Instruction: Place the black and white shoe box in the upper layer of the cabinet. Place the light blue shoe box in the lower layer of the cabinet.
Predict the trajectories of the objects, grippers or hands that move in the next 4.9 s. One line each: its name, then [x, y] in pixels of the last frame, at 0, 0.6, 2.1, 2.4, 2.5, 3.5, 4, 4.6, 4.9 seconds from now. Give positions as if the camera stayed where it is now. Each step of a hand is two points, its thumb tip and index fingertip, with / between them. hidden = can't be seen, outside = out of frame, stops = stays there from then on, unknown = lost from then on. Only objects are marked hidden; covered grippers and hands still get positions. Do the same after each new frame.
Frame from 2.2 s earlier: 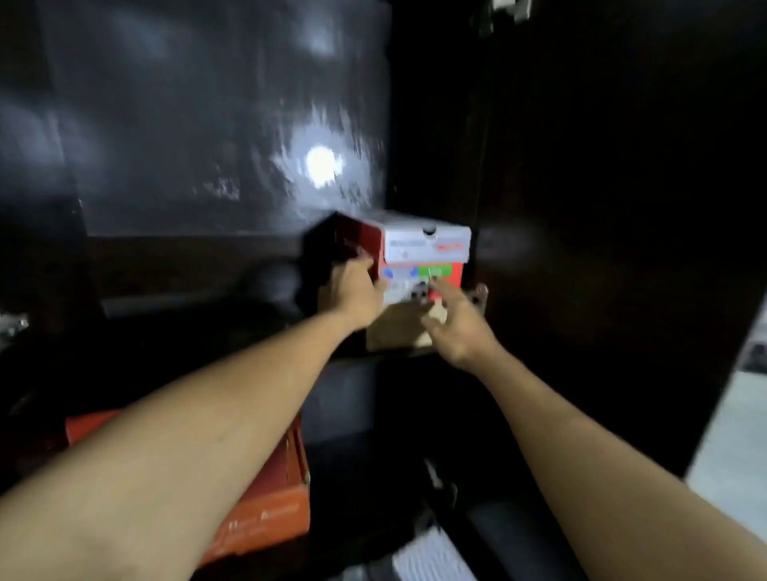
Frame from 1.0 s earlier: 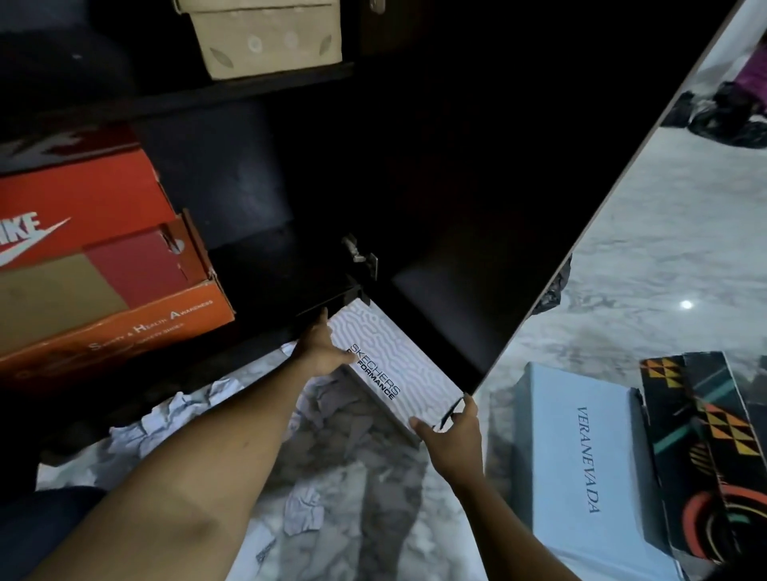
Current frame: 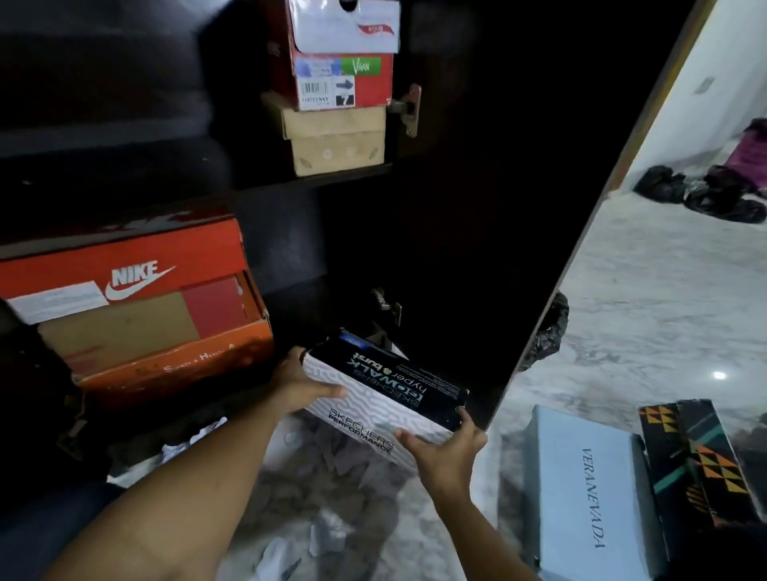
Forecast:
black and white shoe box: [381, 398] [393, 195] outside outside outside hidden hidden hidden hidden
light blue shoe box: [590, 497] [590, 497] [590, 497] [590, 497] [590, 497] [590, 497] [590, 497] [597, 508] [598, 517]
left hand: [348, 391]/[313, 359] [316, 214]/[254, 119] outside outside outside outside outside/[738, 514] [581, 543]/[563, 496] [566, 568]/[554, 522]
right hand: [398, 433]/[455, 406] [438, 253]/[541, 189] [341, 9]/outside outside outside outside outside outside outside

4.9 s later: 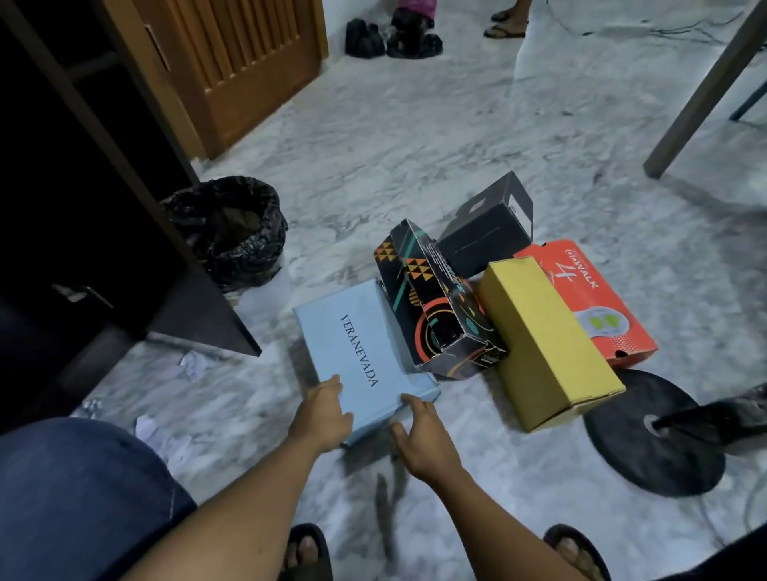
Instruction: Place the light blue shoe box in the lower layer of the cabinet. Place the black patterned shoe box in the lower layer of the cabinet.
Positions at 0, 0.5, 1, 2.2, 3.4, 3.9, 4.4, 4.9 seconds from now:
light blue shoe box: [363, 357] [369, 406] [378, 410] outside hidden hidden hidden hidden
left hand: [349, 412]/[336, 384] [386, 462]/[368, 426] [349, 469]/[308, 408] outside unknown
right hand: [395, 416]/[402, 392] [440, 416]/[452, 381] [409, 498]/[441, 422] outside/[20, 358] outside outside outside [419, 205]/[438, 162]

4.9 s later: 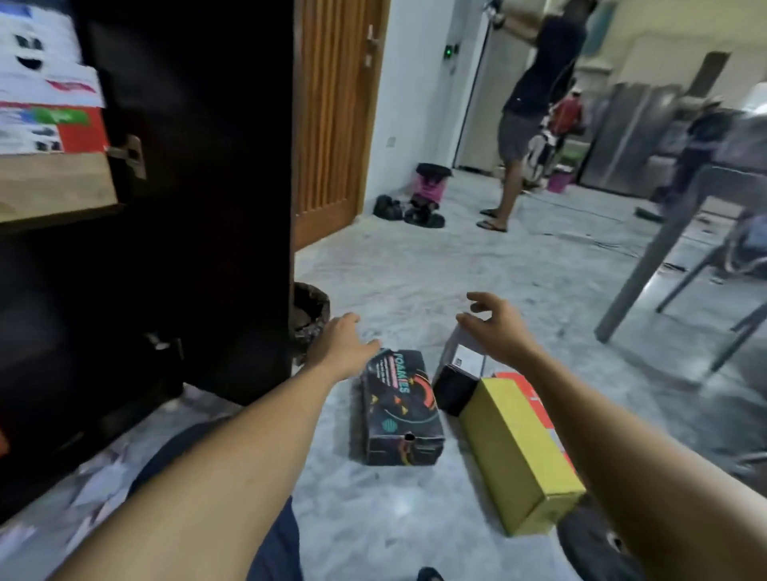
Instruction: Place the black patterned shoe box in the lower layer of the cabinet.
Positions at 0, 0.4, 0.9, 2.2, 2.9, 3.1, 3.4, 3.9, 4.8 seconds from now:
black patterned shoe box: [400, 405] [400, 405] [408, 396] [420, 435] [324, 474] [219, 449] outside outside outside
left hand: [383, 339]/[358, 320] [456, 398]/[440, 384] [415, 421]/[397, 408] [388, 469]/[339, 415] [275, 538]/[252, 452] [156, 537]/[113, 436] outside unknown
right hand: [457, 316]/[467, 297] [536, 398]/[547, 386] [455, 436]/[460, 424] [441, 483]/[469, 447] [363, 518]/[385, 471] [275, 480]/[300, 422] [59, 386]/[112, 307] outside outside

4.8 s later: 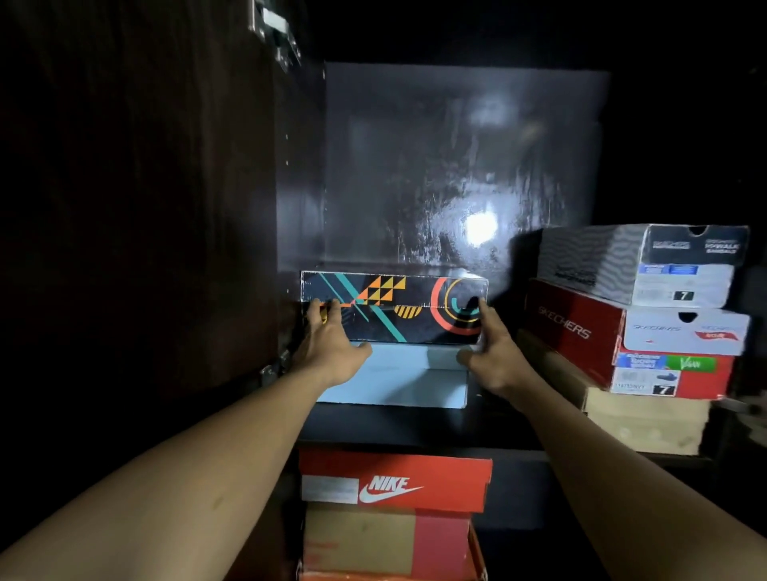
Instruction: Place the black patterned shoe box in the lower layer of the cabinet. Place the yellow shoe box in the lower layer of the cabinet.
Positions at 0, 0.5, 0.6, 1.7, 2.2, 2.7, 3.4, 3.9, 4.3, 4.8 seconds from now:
left hand: [368, 341]/[333, 296] [495, 394]/[448, 329] [592, 439]/[527, 362] unknown
right hand: [450, 354]/[478, 300] [641, 414]/[684, 320] outside unknown

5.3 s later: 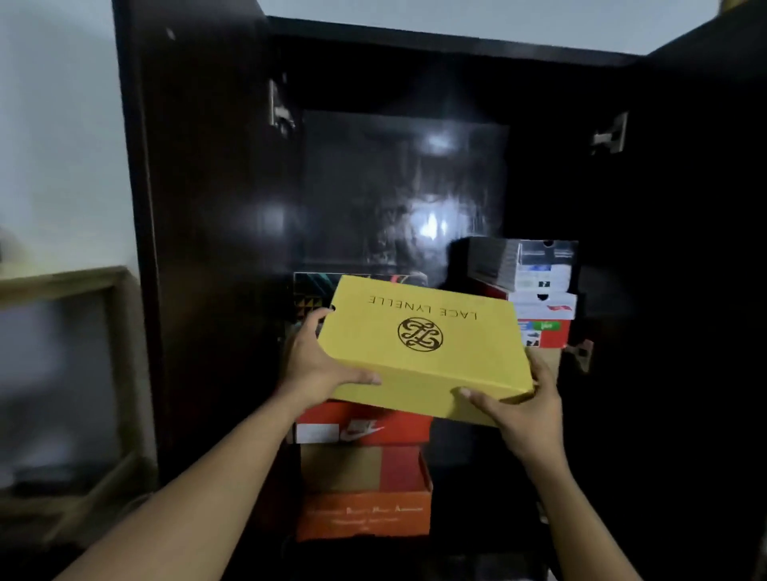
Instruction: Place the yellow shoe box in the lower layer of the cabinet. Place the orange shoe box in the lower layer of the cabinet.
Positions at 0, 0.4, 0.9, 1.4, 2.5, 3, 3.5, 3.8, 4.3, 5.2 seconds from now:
yellow shoe box: [422, 347] [392, 256] [362, 252] [362, 251] hidden hidden hidden hidden hidden hidden
left hand: [377, 379]/[335, 312] [364, 263]/[313, 230] [330, 269]/[319, 243] [343, 274]/[322, 251] outside outside unknown
right hand: [460, 395]/[511, 352] [437, 260]/[473, 240] [402, 285]/[422, 254] [401, 282]/[411, 253] outside unknown

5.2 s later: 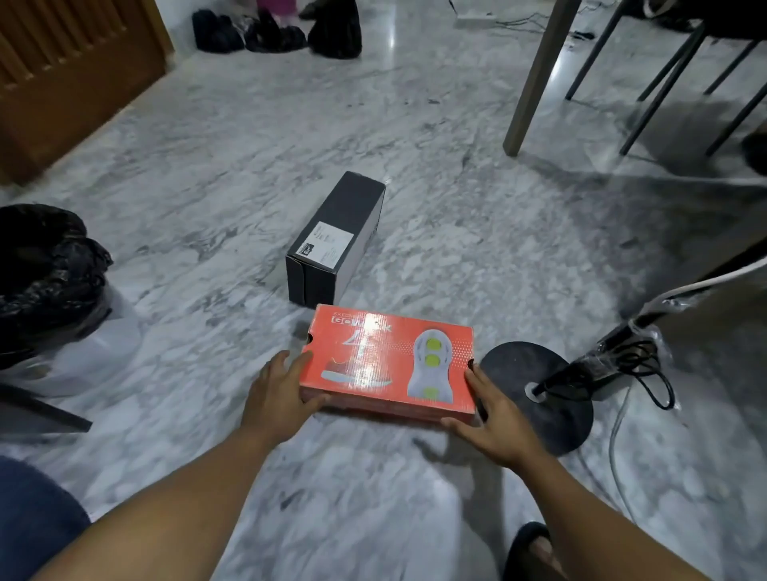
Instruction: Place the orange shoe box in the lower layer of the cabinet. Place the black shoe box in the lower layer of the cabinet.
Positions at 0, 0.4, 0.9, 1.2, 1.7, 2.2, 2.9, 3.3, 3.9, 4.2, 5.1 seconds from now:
orange GoWalk shoe box: [389, 362] [387, 358] [358, 362] [252, 431] outside hidden hidden hidden hidden hidden hidden
left hand: [326, 397]/[308, 352] [346, 403]/[318, 341] [316, 412]/[275, 336] [202, 493]/[137, 385] outside unknown
right hand: [444, 417]/[467, 362] [424, 411]/[455, 351] [397, 412]/[439, 346] [312, 477]/[368, 386] outside/[36, 539] unknown

